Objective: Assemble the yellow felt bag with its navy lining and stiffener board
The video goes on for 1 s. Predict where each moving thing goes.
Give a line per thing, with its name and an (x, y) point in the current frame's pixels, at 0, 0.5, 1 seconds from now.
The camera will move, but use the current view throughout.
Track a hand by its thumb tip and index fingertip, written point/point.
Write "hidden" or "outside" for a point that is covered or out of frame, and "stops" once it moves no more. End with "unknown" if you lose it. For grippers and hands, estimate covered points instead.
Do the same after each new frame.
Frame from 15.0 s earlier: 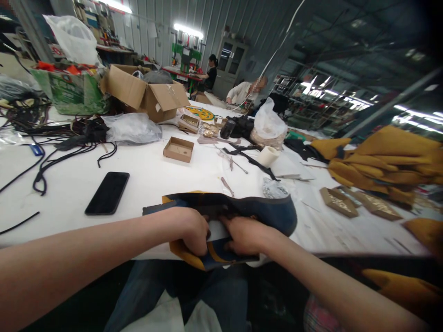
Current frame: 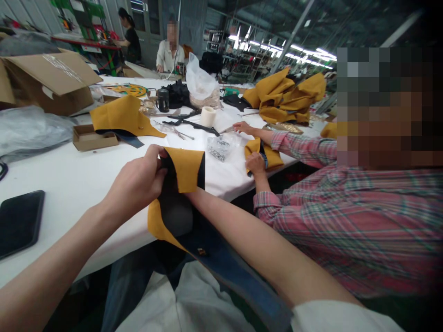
yellow felt bag with navy lining: (180, 198) (191, 203) (197, 207)
left hand: (164, 173)/(166, 158) (215, 227)/(220, 225) (202, 223)/(191, 216)

